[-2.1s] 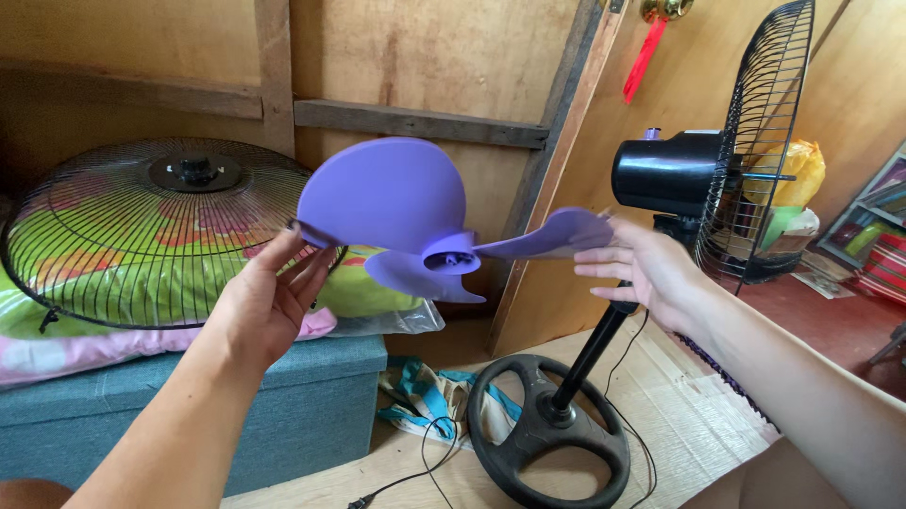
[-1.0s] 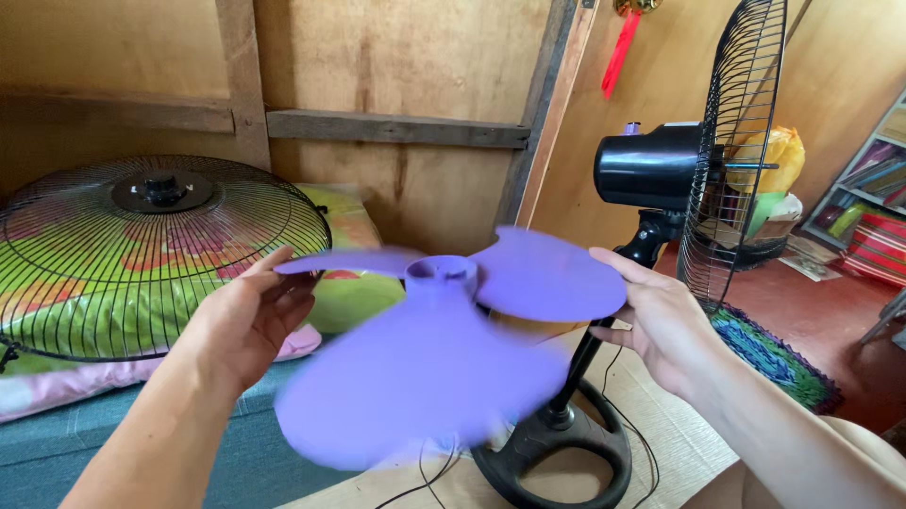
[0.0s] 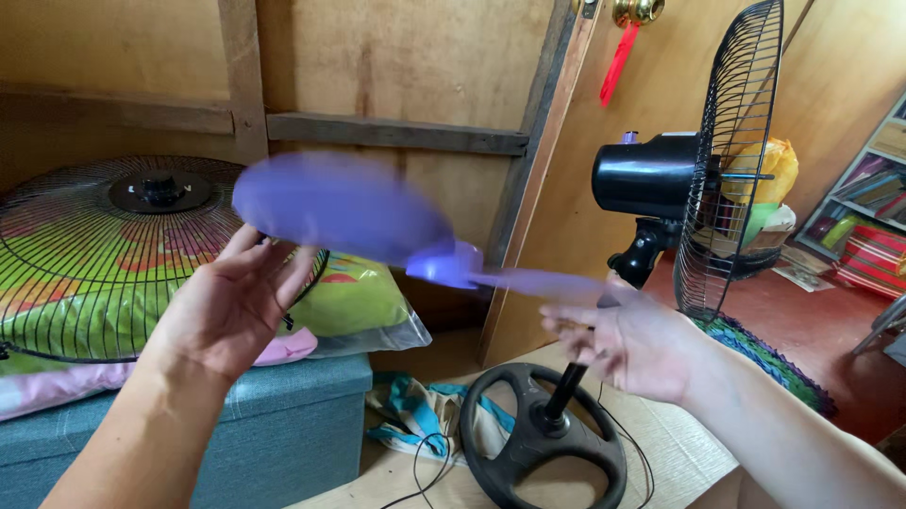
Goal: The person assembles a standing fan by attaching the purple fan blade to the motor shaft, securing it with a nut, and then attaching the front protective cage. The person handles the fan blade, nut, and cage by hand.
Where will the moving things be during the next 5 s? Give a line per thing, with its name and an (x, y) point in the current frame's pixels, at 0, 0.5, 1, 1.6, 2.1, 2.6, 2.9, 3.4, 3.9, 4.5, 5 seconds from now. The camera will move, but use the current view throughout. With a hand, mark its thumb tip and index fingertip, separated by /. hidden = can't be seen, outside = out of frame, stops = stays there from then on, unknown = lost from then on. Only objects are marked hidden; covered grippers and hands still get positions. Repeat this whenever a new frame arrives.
purple three-blade fan propeller: (446, 264) (442, 272) (427, 283) (430, 308) (431, 298) (442, 283) (453, 308) (444, 304) (441, 317) (439, 283) (382, 173)
left hand: (259, 241)/(282, 211) (267, 267)/(290, 255) (255, 261)/(314, 270) (295, 276)/(304, 260) (264, 268)/(292, 241) (264, 247)/(323, 270) (294, 273)/(331, 292) (299, 290)/(313, 286) (241, 233)/(313, 250) (295, 277)/(320, 281) (229, 238)/(239, 232)
right hand: (591, 265)/(543, 303) (615, 261)/(590, 264) (587, 275)/(561, 249) (589, 280)/(572, 262) (609, 282)/(582, 265) (612, 301)/(589, 262) (611, 293)/(604, 276) (611, 281)/(592, 267) (628, 261)/(584, 273) (612, 301)/(592, 263) (576, 266)/(537, 270)

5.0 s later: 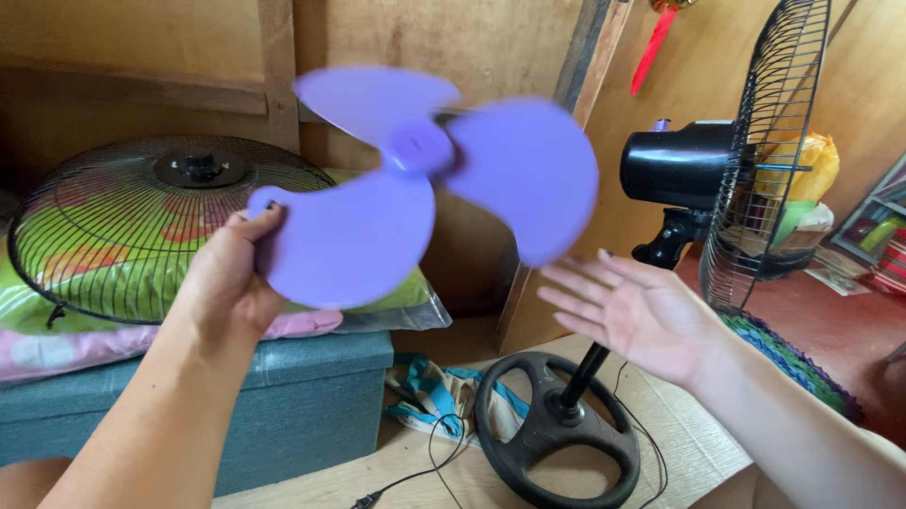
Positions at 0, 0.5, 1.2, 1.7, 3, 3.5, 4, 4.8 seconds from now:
purple three-blade fan propeller: (419, 148) (282, 103) outside (93, 138) (315, 146) stops
black round plastic blade nut: (200, 165) (200, 165) (209, 176) (334, 186) outside outside outside (701, 144)
left hand: (270, 208)/(278, 204) (226, 200)/(217, 183) outside (121, 217)/(90, 204) outside outside outside (660, 151)/(654, 136)
right hand: (602, 251)/(561, 255) (374, 217)/(363, 209) (233, 169)/(194, 152) (349, 177)/(342, 170) outside outside outside (828, 208)/(814, 195)

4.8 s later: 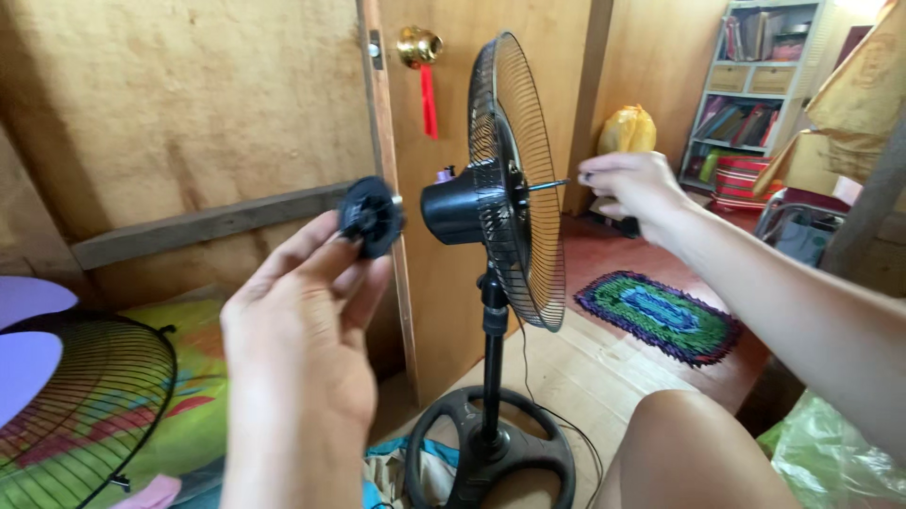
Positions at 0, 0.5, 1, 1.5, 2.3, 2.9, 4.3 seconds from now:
black round plastic blade nut: (371, 216) (392, 232) (395, 232) (396, 231) (392, 237) (386, 246) (375, 248)
left hand: (343, 233)/(342, 216) (366, 238)/(366, 232) (371, 240)/(368, 232) (369, 238)/(368, 233) (361, 247)/(362, 240) (358, 251)/(354, 245) (346, 256)/(338, 250)
right hand: (596, 180)/(585, 171) (559, 179)/(556, 187) (560, 183)/(556, 181) (559, 181)/(560, 186) (562, 183)/(563, 181) (562, 171)/(566, 184) (561, 180)/(560, 181)

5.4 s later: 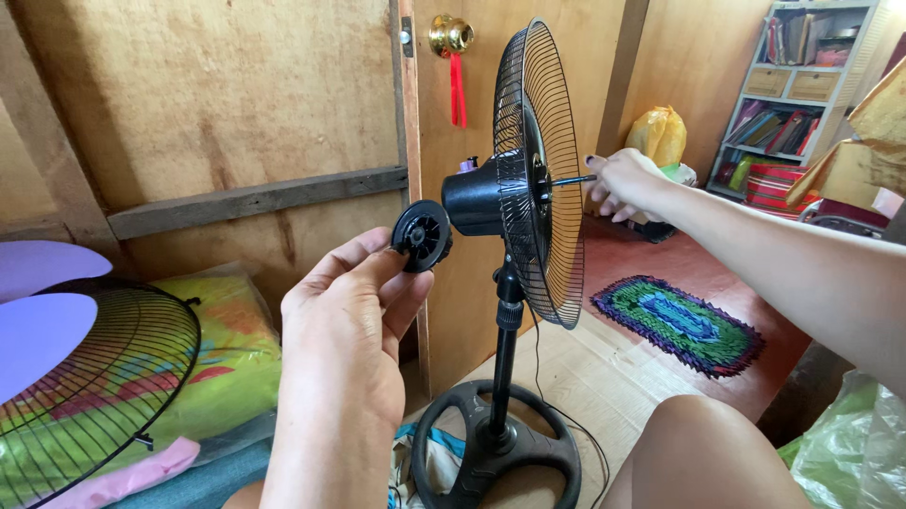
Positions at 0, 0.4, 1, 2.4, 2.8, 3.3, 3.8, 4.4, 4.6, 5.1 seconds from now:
black round plastic blade nut: (422, 236) (424, 239) (584, 182) (589, 206) (581, 215) (548, 213) (532, 224) (529, 228) stops
left hand: (390, 246)/(386, 239) (398, 243)/(394, 239) (556, 182)/(551, 162) (545, 190)/(568, 200) (547, 216)/(553, 199) (514, 227)/(528, 210) (495, 231)/(508, 219) (492, 237)/(505, 223) stops
right hand: (590, 168)/(588, 187) (590, 176)/(586, 192) (629, 200)/(586, 188) (630, 212)/(605, 198) (623, 219)/(602, 185) (620, 177)/(606, 175) (588, 176)/(588, 184) (590, 183)/(586, 179) (588, 174)/(589, 191) (594, 176)/(588, 182)

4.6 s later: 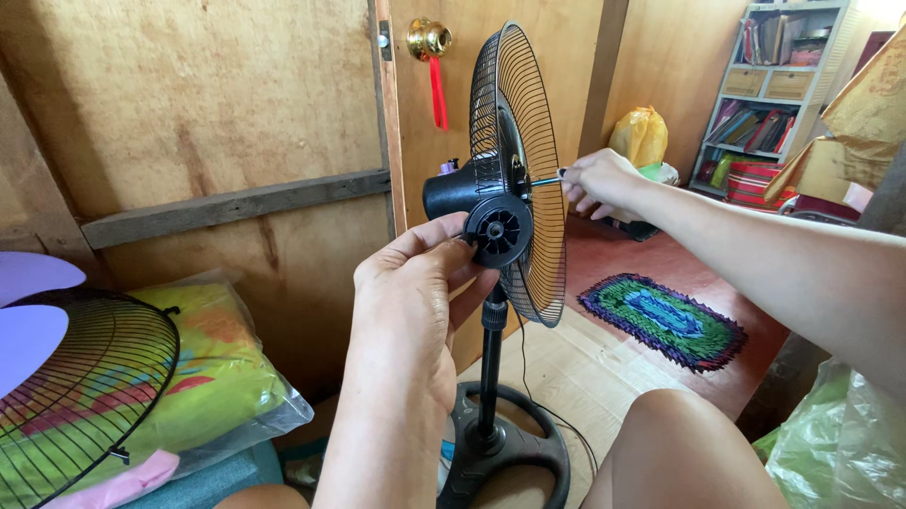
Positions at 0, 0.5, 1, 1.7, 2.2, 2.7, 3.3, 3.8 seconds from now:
purple three-blade fan propeller: (14, 315) (14, 315) (14, 315) (14, 315) (14, 315) (14, 315) (14, 315) outside
black round plastic blade nut: (498, 230) (502, 233) (513, 236) (539, 244) (534, 254) (445, 269) outside outside
left hand: (462, 241)/(473, 227) (466, 241)/(476, 230) (478, 243)/(484, 233) (503, 256)/(513, 246) (509, 256)/(511, 241) (415, 271)/(421, 261) outside outside
right hand: (566, 173)/(568, 190) (572, 175)/(567, 181) (593, 159)/(580, 178) (576, 257)/(538, 226) (570, 266)/(533, 235) (497, 280)/(469, 271) (135, 328)/(145, 338) (122, 292)/(113, 287)

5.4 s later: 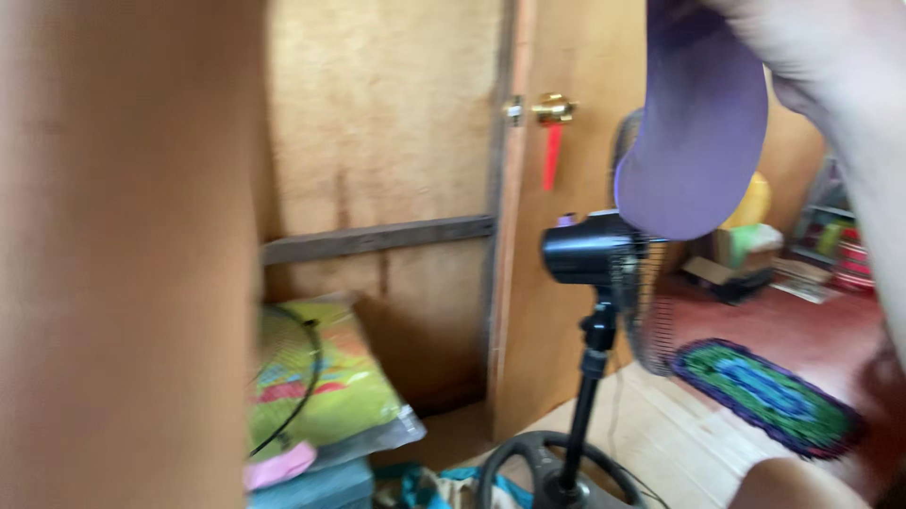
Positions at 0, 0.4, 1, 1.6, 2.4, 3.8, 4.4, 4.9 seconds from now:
purple three-blade fan propeller: (697, 85) (789, 167) (700, 249) (696, 250) (697, 243) (692, 245) (670, 254) (659, 244)
right hand: (660, 20)/outside (801, 192)/(785, 172) (709, 262)/(701, 244) (701, 262)/(697, 241) (709, 255)/(703, 236) (695, 257)/(696, 230) (671, 258)/(670, 235) (684, 248)/(683, 220)

